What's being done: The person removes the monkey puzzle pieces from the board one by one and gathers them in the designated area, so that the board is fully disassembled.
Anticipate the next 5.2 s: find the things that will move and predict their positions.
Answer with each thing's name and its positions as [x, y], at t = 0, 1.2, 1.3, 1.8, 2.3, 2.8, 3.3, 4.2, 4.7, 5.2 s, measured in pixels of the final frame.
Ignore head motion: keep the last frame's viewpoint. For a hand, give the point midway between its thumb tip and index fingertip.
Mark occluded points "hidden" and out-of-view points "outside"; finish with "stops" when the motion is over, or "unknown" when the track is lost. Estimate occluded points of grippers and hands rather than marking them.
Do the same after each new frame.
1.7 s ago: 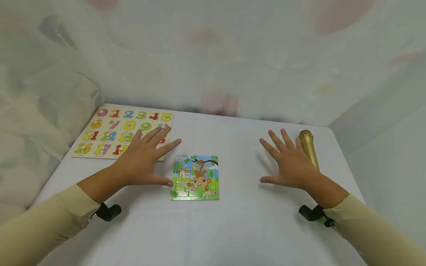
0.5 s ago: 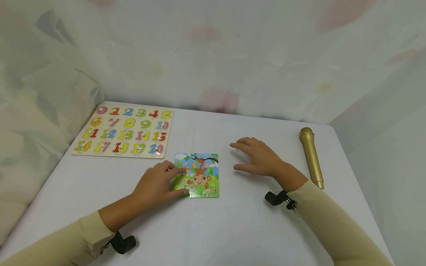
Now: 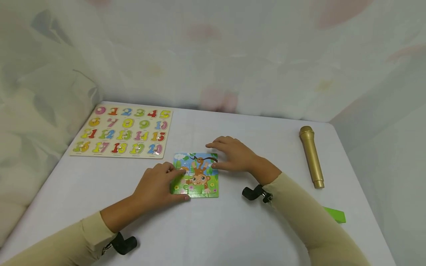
right hand: [204, 157] [177, 159] [177, 159] [176, 160] [175, 164] [176, 162] [178, 161] [176, 162] [180, 161] [180, 161]

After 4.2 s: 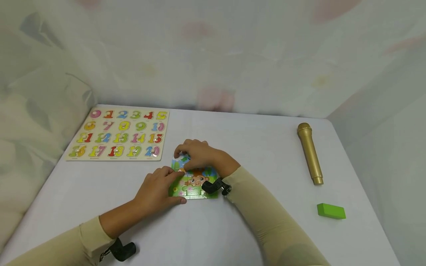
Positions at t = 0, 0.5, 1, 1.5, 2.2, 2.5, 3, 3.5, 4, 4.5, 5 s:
puzzle corner piece with cloud and leaves: [179, 161] [180, 160] [181, 161] [180, 161] [189, 159] [200, 157] [215, 156] [226, 156] [225, 157] stops
right hand: [174, 163] [178, 162] [178, 162] [173, 160] [182, 155] [192, 153] [208, 152] [219, 152] stops

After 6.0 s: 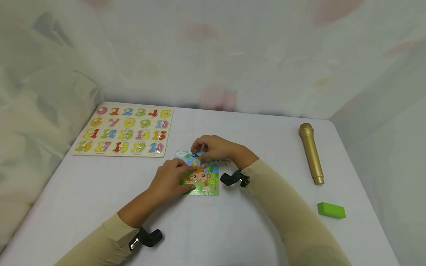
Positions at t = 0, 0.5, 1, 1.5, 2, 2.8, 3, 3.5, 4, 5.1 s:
puzzle edge piece with branch and monkey tail: [196, 157] [195, 157] [196, 157] [196, 157] [196, 157] [198, 155] [203, 154] [220, 153] [234, 151] [243, 156]
right hand: [190, 156] [188, 161] [190, 160] [191, 161] [190, 161] [190, 154] [195, 152] [214, 151] [226, 151] [237, 153]

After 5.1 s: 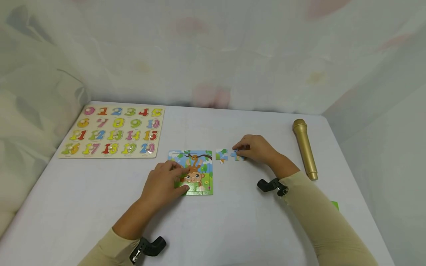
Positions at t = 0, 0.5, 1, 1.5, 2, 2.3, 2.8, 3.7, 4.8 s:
left hand: [183, 179] [183, 179] [194, 177] stops
right hand: [231, 151] [230, 149] [221, 148] [208, 147] [194, 152] [190, 159] [191, 164] [194, 165] [195, 154]

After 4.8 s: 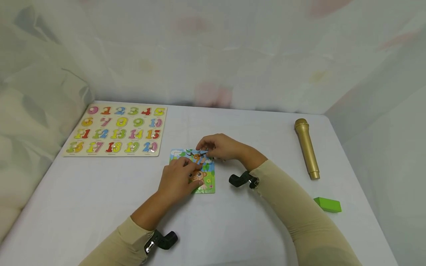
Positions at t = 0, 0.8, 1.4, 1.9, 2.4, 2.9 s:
puzzle corner piece with branch end: [204, 155] [223, 151] [247, 153] [260, 154] stops
right hand: [197, 153] [214, 147] [240, 149] [253, 149] [253, 149] [252, 144]

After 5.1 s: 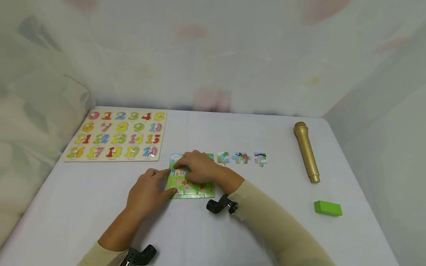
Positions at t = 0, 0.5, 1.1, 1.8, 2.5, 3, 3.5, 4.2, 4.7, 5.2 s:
puzzle edge piece with house: [178, 174] [178, 174] [178, 174] [177, 172] [177, 172] [179, 170] [191, 166] [211, 170] [222, 173] [222, 174]
right hand: [174, 171] [175, 172] [175, 172] [173, 171] [169, 168] [172, 166] [183, 164] [205, 166] [215, 170] [215, 172]

